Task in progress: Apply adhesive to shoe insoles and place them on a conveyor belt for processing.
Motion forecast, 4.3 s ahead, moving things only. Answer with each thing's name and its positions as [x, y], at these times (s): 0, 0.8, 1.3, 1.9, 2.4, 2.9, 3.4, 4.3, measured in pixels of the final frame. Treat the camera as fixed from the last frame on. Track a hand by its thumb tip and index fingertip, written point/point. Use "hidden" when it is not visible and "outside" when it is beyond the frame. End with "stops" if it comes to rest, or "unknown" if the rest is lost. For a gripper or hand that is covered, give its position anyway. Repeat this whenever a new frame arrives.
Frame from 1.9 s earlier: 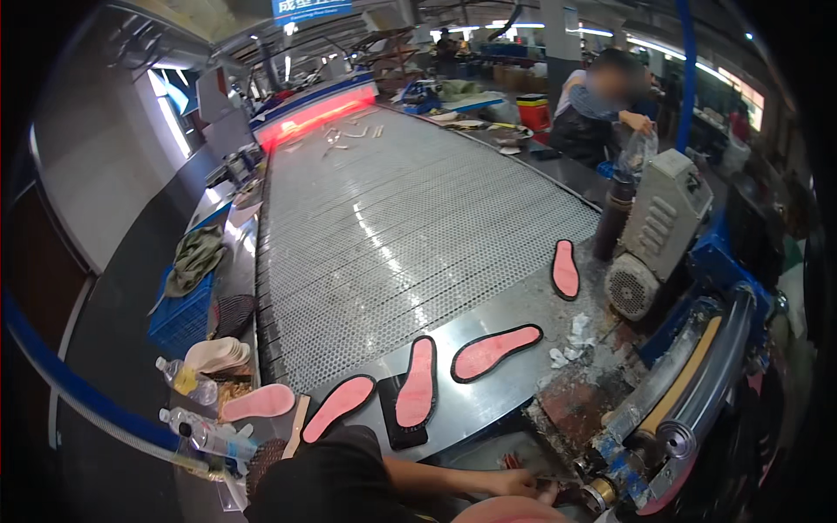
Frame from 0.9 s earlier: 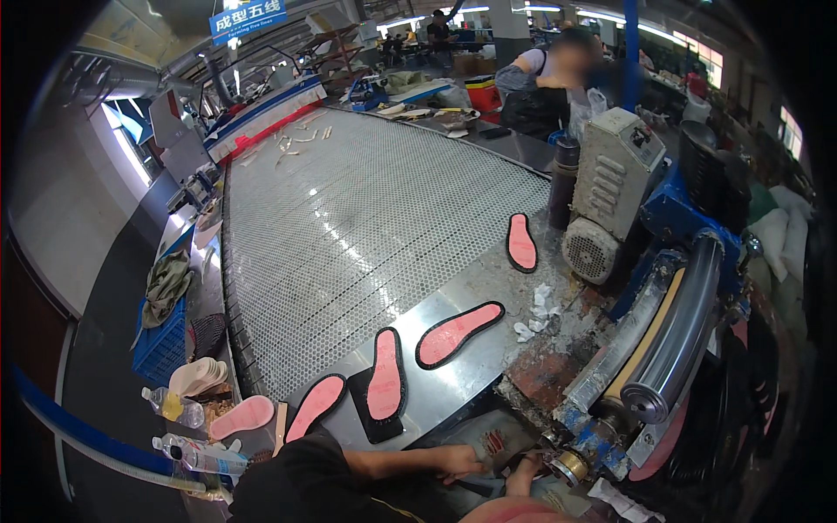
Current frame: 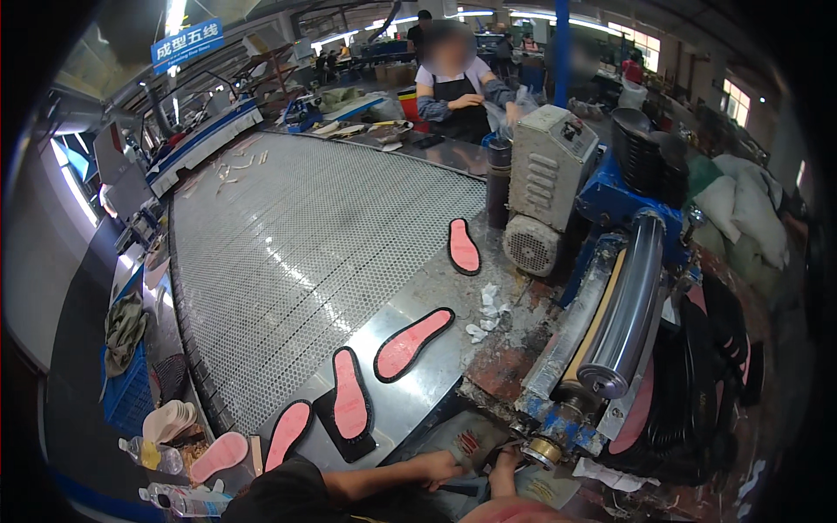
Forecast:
right hand: [514, 438]/[510, 431] [508, 442]/[506, 437] [507, 443]/[508, 437] [505, 440]/[502, 436] [514, 438]/[510, 438] [455, 429]/[461, 435] [499, 443]/[492, 442] [539, 469]/[527, 473]

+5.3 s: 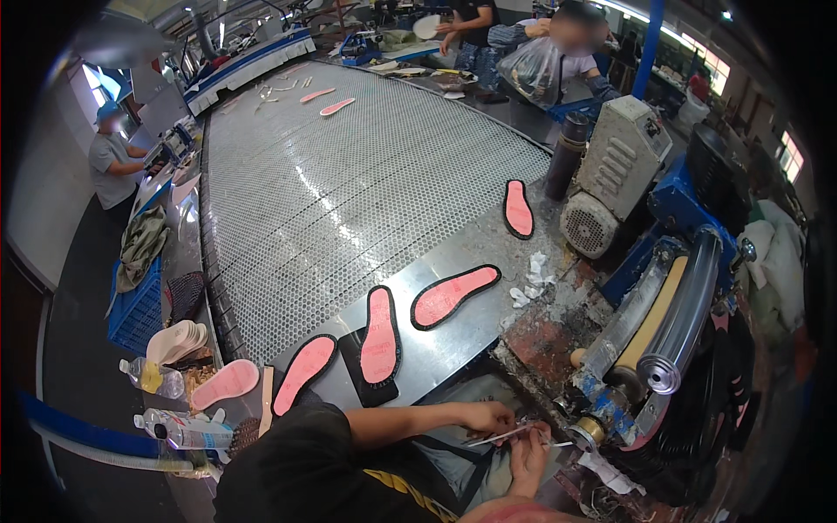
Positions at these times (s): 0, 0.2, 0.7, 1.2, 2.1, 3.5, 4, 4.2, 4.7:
right hand: [536, 428]/[537, 425] [533, 428]/[535, 426] [531, 427]/[536, 424] [532, 427]/[532, 426] [519, 431]/[516, 432] [512, 428]/[510, 424] stops

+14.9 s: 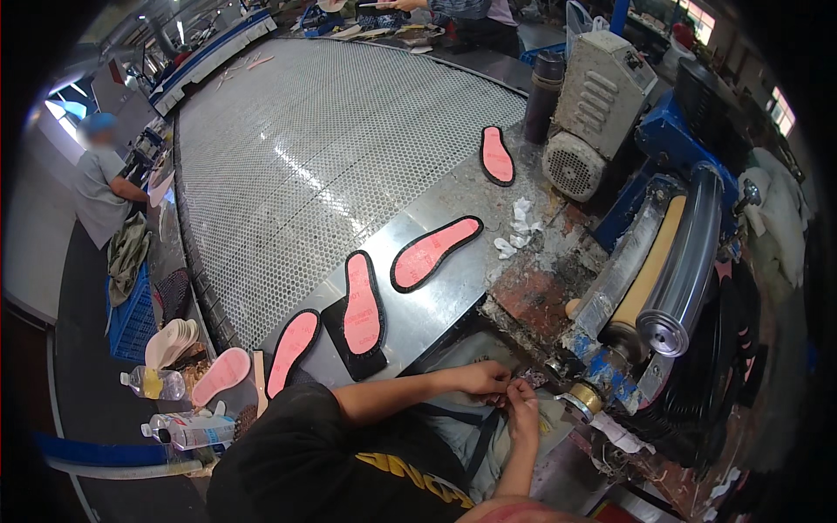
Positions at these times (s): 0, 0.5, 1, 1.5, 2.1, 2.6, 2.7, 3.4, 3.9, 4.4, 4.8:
pink and black insole with yellow lettering: [361, 303] [361, 303] [361, 303] [361, 303] [361, 303] [361, 303] [360, 309] [300, 248] [374, 293] [375, 314] [375, 314]
black insole with pink underside: hidden hidden hidden hidden hidden hidden hidden hidden [180, 287] [213, 324] [228, 345]
small thin metal tool: [510, 383] [510, 383] [509, 382] [509, 382] [509, 380] [493, 394] [494, 394] [498, 398] [500, 397] hidden hidden
left hand: [512, 386]/[501, 394] [511, 387]/[501, 394] [512, 387]/[501, 394] [511, 388]/[501, 393] [507, 390]/[499, 393] [350, 274]/[378, 265] [349, 278]/[380, 271] [289, 276]/[287, 249] [366, 325]/[350, 287] [201, 355]/[219, 327] [211, 365]/[228, 354]
right hand: [511, 386]/[509, 387] [513, 385]/[509, 386] [511, 386]/[509, 386] [511, 385]/[508, 386] [508, 387]/[506, 387] [499, 390]/[503, 388] [499, 391]/[503, 390] [503, 385]/[509, 384] [507, 388]/[511, 386] [423, 425]/[430, 412] [240, 337]/[239, 302]

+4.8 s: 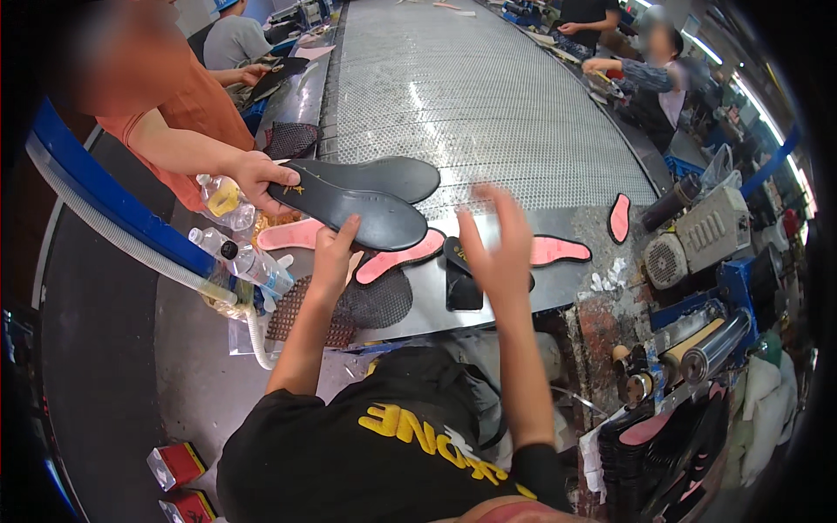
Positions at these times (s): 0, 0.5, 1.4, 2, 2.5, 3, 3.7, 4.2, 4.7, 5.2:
black insole with pink underside: [348, 212] [379, 278] [390, 296] stops
black insole with pink underside: [370, 178] [428, 281] [523, 411] [671, 471] [713, 398] [689, 291] [571, 215] [409, 184] [419, 185] [419, 185]
left hand: [355, 215]/[369, 217] [401, 295]/[405, 274] [454, 355]/[458, 312] [665, 352]/[689, 333] [675, 328]/[710, 320] [646, 267]/[685, 261] [558, 197]/[564, 195] [397, 174]/[403, 182] [397, 221]/[397, 213] [456, 274]/[474, 251]
right hand: [452, 211]/[472, 187] [416, 284]/[427, 283] [550, 421]/[542, 420] outside [718, 427]/[719, 427] [709, 412]/[704, 411] [612, 447]/[610, 442] [588, 427]/[586, 414] [571, 431]/[571, 414] [541, 424]/[545, 404]

